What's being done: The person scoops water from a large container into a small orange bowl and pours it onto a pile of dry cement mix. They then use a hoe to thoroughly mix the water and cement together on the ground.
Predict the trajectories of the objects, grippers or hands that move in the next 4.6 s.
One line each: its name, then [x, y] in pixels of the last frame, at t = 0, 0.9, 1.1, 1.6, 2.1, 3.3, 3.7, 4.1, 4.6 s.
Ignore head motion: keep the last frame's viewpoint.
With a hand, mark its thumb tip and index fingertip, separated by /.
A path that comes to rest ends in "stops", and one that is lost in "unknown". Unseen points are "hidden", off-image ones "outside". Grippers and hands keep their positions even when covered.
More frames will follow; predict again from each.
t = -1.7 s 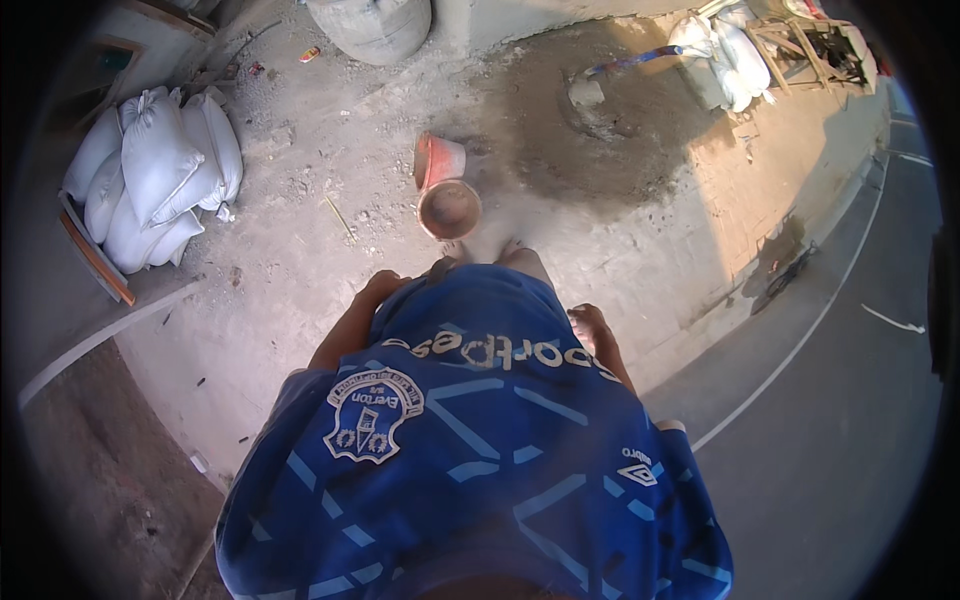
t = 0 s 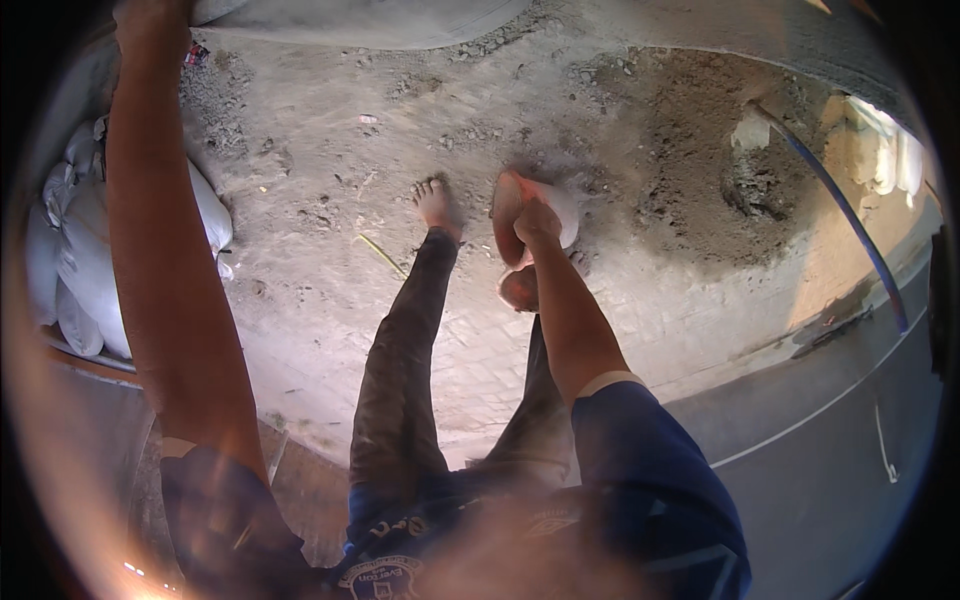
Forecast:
orange plastic bucket with wire handle: [534, 213] hidden hidden hidden hidden outside hidden hidden hidden

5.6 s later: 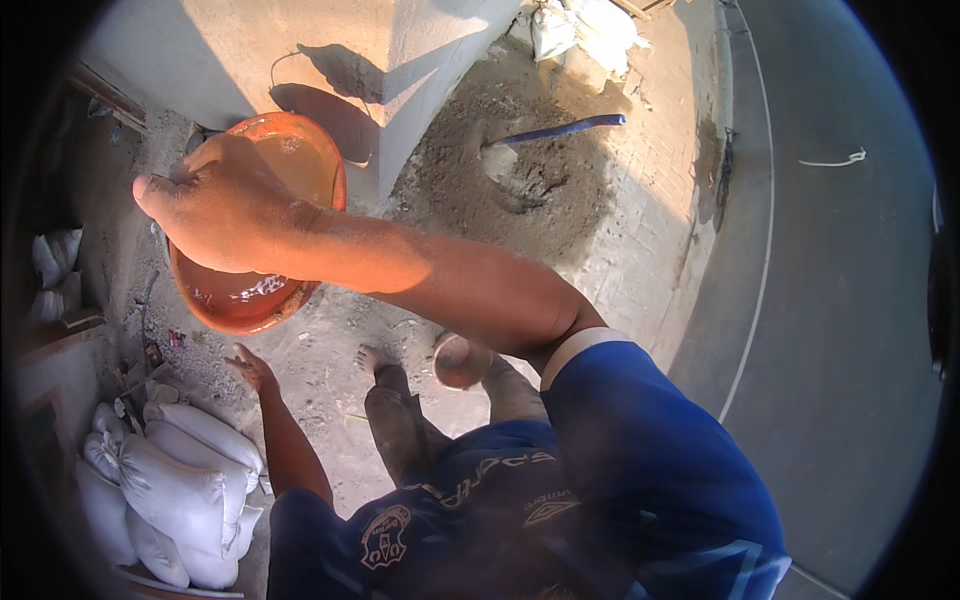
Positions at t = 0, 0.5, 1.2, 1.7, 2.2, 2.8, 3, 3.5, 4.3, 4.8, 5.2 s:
orange plastic bucket with wire handle: [258, 225] [524, 308] [592, 321] [620, 265] [613, 200] [609, 198] [607, 201] [616, 197] [589, 177] [565, 205] [516, 313]
left hand: [238, 344]/[231, 362] [439, 517]/[434, 529] [527, 384]/[523, 375] [578, 329]/[574, 323] [581, 247]/[578, 249] [594, 233]/[588, 236] [602, 227]/[596, 229] [611, 209]/[603, 212] [640, 201]/[639, 201] [608, 245]/[600, 244] [523, 357]/[513, 362]
right hand: [158, 187]/[197, 228] [471, 284]/[484, 323] [635, 324]/[628, 338] [654, 263]/[647, 275] [636, 183]/[625, 198] [624, 179]/[617, 194] [612, 182]/[605, 189] [627, 160]/[621, 179] [629, 163]/[618, 173] [609, 185]/[595, 195] [617, 271]/[610, 255]

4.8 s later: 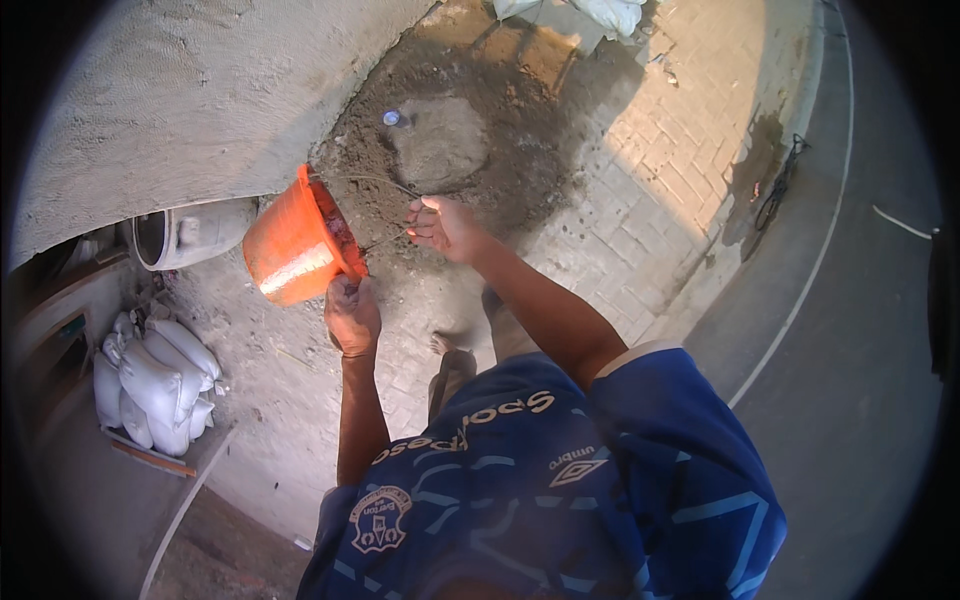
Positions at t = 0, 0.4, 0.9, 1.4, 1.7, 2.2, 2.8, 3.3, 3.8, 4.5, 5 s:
orange plastic bucket with wire handle: [303, 240] [308, 318] [246, 375] [204, 380] [159, 346] [132, 245] [171, 217] [174, 210] [178, 205] [175, 210] [148, 236]
left hand: [365, 281]/[353, 280] [303, 360]/[302, 360] [249, 417]/[253, 406] [220, 419]/[221, 411] [176, 384]/[178, 377] [133, 271]/[138, 267] [168, 222]/[167, 222] [177, 213]/[179, 213] [192, 210]/[183, 226] [182, 229]/[185, 228] [163, 253]/[168, 247]
right hand: [423, 197]/[410, 208] [473, 296]/[482, 273] [483, 399]/[499, 391] [463, 353]/[472, 342] [476, 303]/[486, 305] [485, 323]/[497, 323] [328, 228]/[333, 207] unknown

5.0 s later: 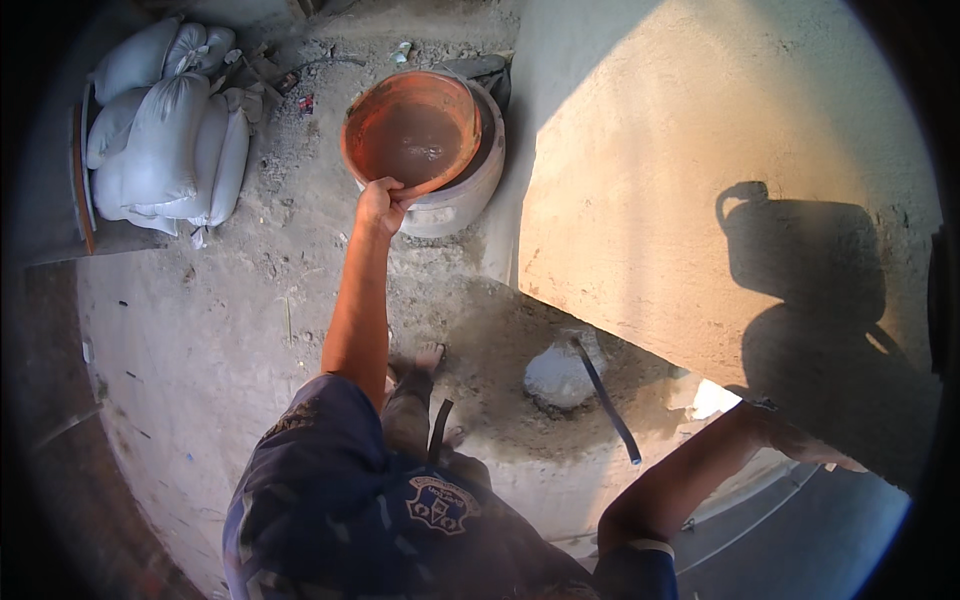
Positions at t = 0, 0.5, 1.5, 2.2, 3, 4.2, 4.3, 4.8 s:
orange plastic bucket with wire handle: [411, 133] [373, 198] [420, 360] [417, 354] [427, 368] stops
hoe with blue handle: [600, 390] [600, 390] [600, 390] [600, 390] [600, 390] [586, 444] [584, 446] [563, 446]
left hand: [397, 180]/[400, 176] [363, 251]/[367, 235] [418, 395]/[418, 388] [399, 377]/[395, 377] [479, 381]/[465, 376] [594, 511]/[585, 482] [584, 522]/[575, 491] [525, 532]/[508, 510]
right hand: [836, 325]/[868, 333] [643, 429]/[679, 406] [486, 518]/[507, 508] [488, 520]/[508, 511] [477, 516]/[497, 510] [593, 416]/[576, 413] [583, 413]/[571, 411] [556, 427]/[558, 428]

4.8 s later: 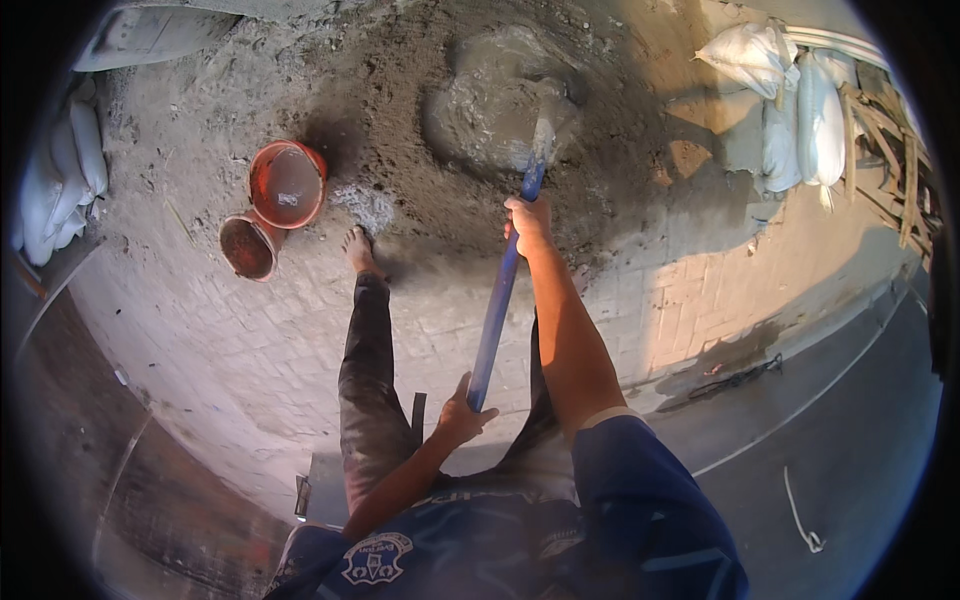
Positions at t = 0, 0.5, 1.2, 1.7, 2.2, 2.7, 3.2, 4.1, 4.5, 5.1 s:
hoe with blue handle: [519, 232] [547, 221] [569, 222] [596, 212] [580, 231] [583, 215] [615, 196] [673, 190] [640, 171] [626, 127]
left hand: [493, 413]/[464, 373] [453, 391]/[433, 356] [491, 375]/[461, 339] [465, 347]/[445, 305] [449, 370]/[437, 334] [472, 361]/[451, 320] [477, 321]/[466, 283] [547, 290]/[542, 260] [561, 287]/[550, 265] [547, 254]/[538, 232]
right hand: [504, 202]/[511, 203] [525, 219]/[532, 223] [563, 196]/[567, 198] [593, 182]/[598, 188] [566, 219]/[573, 223] [579, 189]/[582, 192] [619, 167]/[627, 172] [681, 160]/[685, 167] [639, 138]/[644, 143] [624, 102]/[635, 106]

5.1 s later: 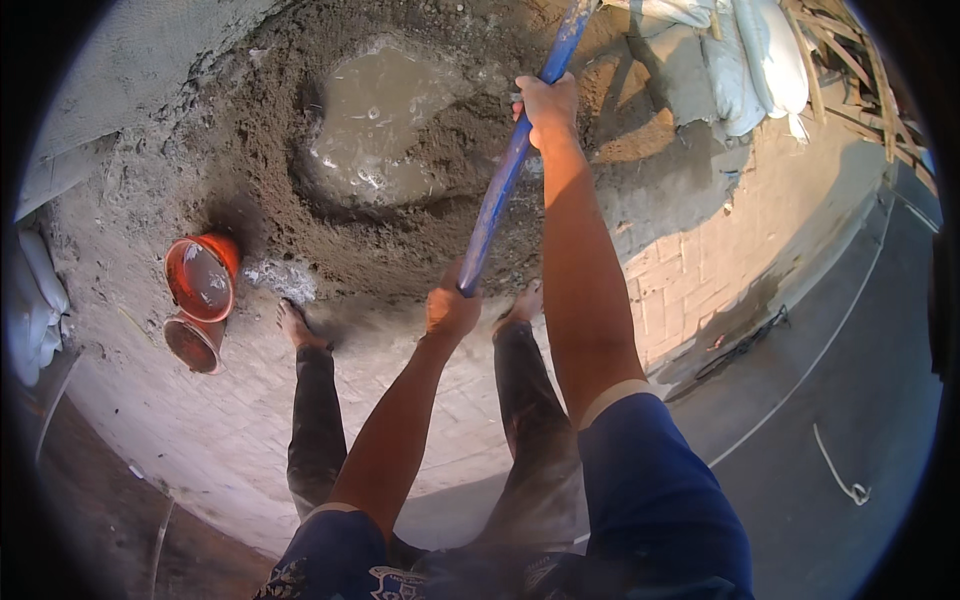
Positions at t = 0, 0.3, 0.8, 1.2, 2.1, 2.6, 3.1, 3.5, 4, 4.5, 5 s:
hoe with blue handle: [533, 112] [501, 123] [550, 179] [531, 183] [567, 232] [545, 318] [525, 315] [432, 287] [476, 363] [459, 343] [417, 355]
left hand: [472, 292]/[458, 268] [493, 326]/[476, 314] [459, 357]/[445, 328] [486, 364]/[467, 335] [408, 353]/[396, 292] [390, 457]/[386, 424] [387, 394]/[381, 356] [117, 364]/[143, 295] [323, 483]/[316, 435] [363, 473]/[346, 425] [228, 580]/[193, 513]
right hand: [516, 82]/[534, 83] [482, 93]/[503, 88] [528, 169]/[544, 170] [518, 168]/[534, 167] [579, 201]/[580, 205] [532, 306]/[549, 304] [542, 282]/[545, 280] [460, 244]/[459, 249] [497, 315]/[494, 320] [465, 298]/[472, 302] [458, 276]/[465, 283]

